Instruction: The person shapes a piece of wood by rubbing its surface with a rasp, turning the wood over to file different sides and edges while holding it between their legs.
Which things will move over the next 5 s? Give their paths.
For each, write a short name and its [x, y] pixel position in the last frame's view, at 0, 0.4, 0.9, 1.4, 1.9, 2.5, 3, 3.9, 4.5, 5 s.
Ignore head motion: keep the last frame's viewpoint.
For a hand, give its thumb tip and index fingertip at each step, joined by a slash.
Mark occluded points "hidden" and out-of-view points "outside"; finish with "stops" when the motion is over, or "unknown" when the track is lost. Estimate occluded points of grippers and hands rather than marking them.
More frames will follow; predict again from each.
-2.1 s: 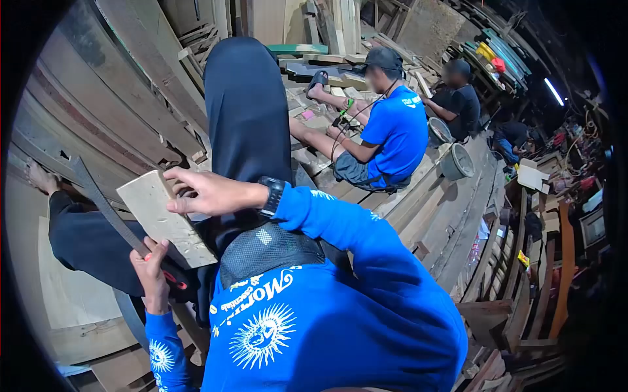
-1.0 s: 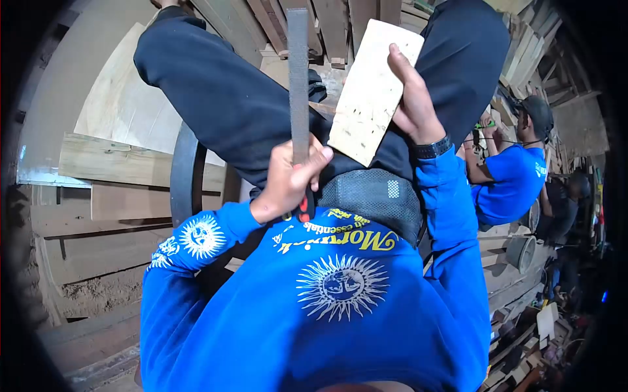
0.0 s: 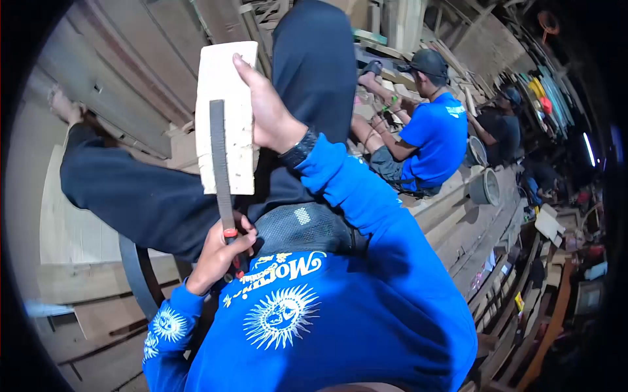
pale wooden block: [227, 120] [238, 118] [237, 115] [231, 114] [217, 136] [211, 144] [209, 154] [220, 137] [216, 151] [219, 159]
rasp with red and black handle: [222, 190] [226, 186] [225, 171] [220, 172] [219, 175] [225, 169] [226, 176] [226, 173] [226, 190] [234, 191]
left hand: [251, 236]/[245, 227] [256, 247]/[247, 248] [240, 218]/[236, 231] [243, 205]/[242, 220] [245, 209]/[245, 220] [246, 209]/[248, 219] [250, 218]/[252, 213] [241, 214]/[239, 218] [245, 227]/[256, 227] [258, 232]/[264, 252]
right hand: [240, 55]/[205, 77] [251, 56]/[218, 77] [257, 59]/[222, 76] [249, 57]/[212, 77] [243, 71]/[190, 96] [237, 75]/[186, 104] [225, 87]/[185, 112] [242, 68]/[202, 89] [234, 80]/[197, 102] [225, 93]/[190, 116]

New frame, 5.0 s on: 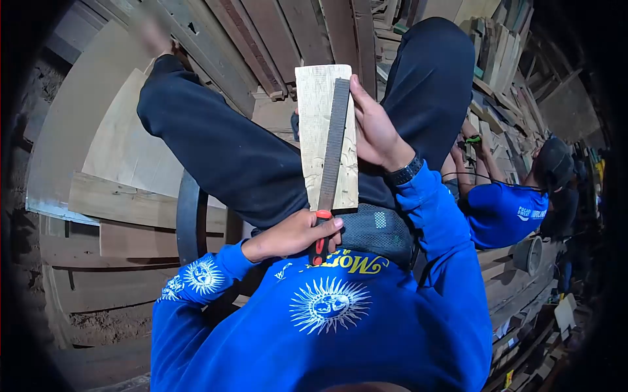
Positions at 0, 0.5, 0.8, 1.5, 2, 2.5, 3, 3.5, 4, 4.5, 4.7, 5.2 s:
pale wooden block: [328, 137] [330, 132] [339, 120] [327, 132] [338, 110] [333, 108] [332, 109] [334, 106] [336, 101] [330, 104] [317, 127] [318, 128]
rasp with red and black handle: [331, 172] [328, 164] [325, 167] [320, 169] [315, 164] [305, 162] [319, 168] [321, 166] [328, 170] [330, 172] [325, 171] [319, 167]
right hand: [354, 77]/[310, 86] [358, 86]/[325, 96] [374, 81]/[337, 86] [353, 159]/[325, 137] [359, 134]/[337, 108] [356, 131]/[333, 102] [356, 127]/[335, 104] [361, 121]/[338, 104] [365, 119]/[342, 101] [359, 117]/[333, 98] [352, 141]/[321, 120] [351, 141]/[320, 122]

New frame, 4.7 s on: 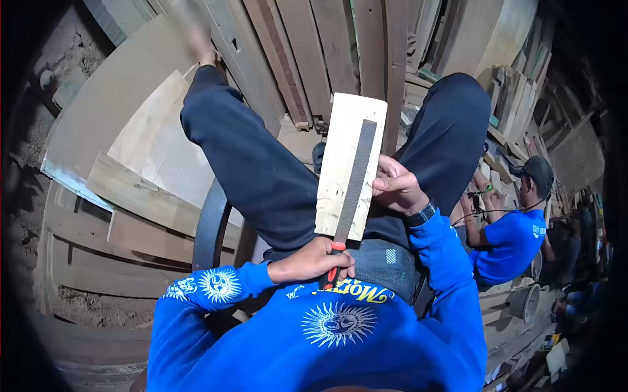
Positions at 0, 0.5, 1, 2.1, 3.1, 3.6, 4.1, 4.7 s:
pale wooden block: [350, 166] [351, 167] [356, 161] [365, 146] [337, 152] [336, 170] [347, 168] [353, 156]
rasp with red and black handle: [349, 206] [344, 201] [347, 203] [352, 205] [335, 204] [338, 205] [332, 202] [323, 201]
left hand: [352, 259]/[352, 272] [354, 256]/[351, 269] [353, 256]/[350, 265] [351, 257]/[349, 269] [345, 255]/[347, 266] [349, 257]/[345, 268] [347, 262]/[342, 265] [342, 262]/[337, 265]
right hand: [380, 182]/[354, 160] [379, 182]/[352, 161] [382, 172]/[358, 153] [391, 159]/[369, 140] [365, 163]/[339, 143] [351, 177]/[336, 159] [354, 176]/[344, 146] [363, 165]/[356, 137]

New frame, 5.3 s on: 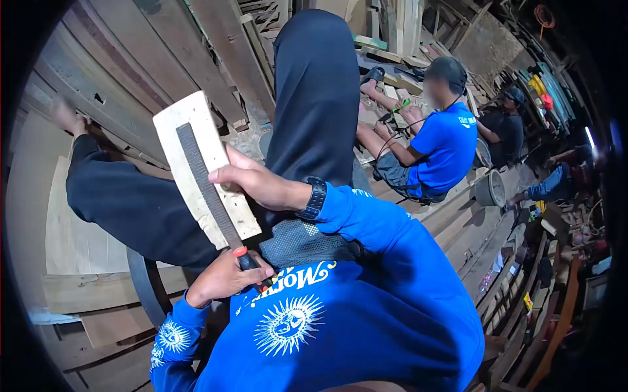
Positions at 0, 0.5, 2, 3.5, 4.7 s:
pale wooden block: [203, 171] [202, 170] [201, 157] [204, 161] [200, 177]
rasp with red and black handle: [218, 212] [218, 210] [236, 201] [234, 203] [229, 203]
right hand: [211, 176]/[197, 148] [220, 186]/[198, 147] [227, 178]/[203, 141] [232, 184]/[205, 143] [232, 193]/[199, 155]

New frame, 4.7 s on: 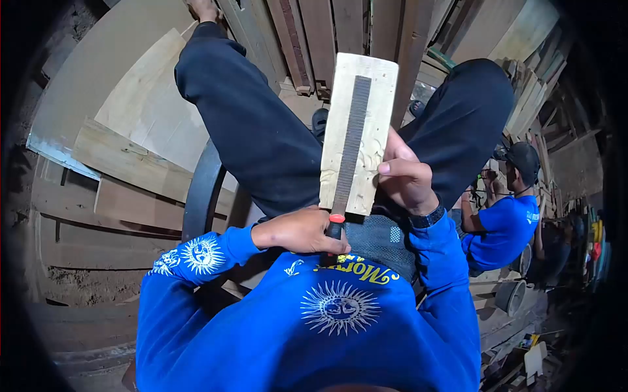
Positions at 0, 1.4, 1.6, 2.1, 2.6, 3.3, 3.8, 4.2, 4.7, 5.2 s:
pale wooden block: [357, 134] [349, 137] [381, 116] [378, 115] [372, 118] [353, 135] [361, 132] [347, 139] [353, 138] [356, 139]
right hand: [387, 169]/[360, 115] [381, 173]/[355, 118] [404, 153]/[387, 103] [404, 153]/[384, 100] [401, 155]/[381, 102] [385, 171]/[356, 116] [390, 170]/[364, 112] [379, 145]/[350, 120] [389, 129]/[360, 115] [393, 131]/[360, 117]

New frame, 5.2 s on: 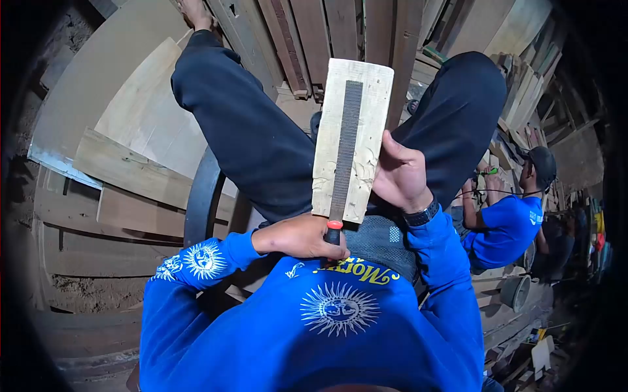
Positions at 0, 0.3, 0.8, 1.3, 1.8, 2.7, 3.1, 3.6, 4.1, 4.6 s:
pale wooden block: [351, 141] [365, 128] [366, 129] [366, 129] [370, 126] [382, 120] [362, 130] [354, 136] [353, 136] [348, 141]
rasp with red and black handle: [342, 175] [346, 175] [348, 175] [350, 177] [351, 177] [358, 179] [351, 176] [347, 176] stops
left hand: [345, 255]/[344, 252] [346, 252]/[340, 250] [347, 252]/[338, 249] [346, 254]/[341, 252] [347, 255]/[342, 253] [351, 253]/[320, 251] [353, 250]/[337, 249] [350, 251]/[340, 248] [348, 252]/[340, 249] [351, 253]/[340, 253]
right hand: [387, 131]/[354, 119] [404, 121]/[367, 109] [404, 121]/[364, 111] [403, 123]/[366, 112] [410, 122]/[372, 109] [420, 119]/[386, 101] [399, 124]/[364, 113] [391, 127]/[353, 117] [389, 127]/[352, 118] [384, 130]/[347, 121]

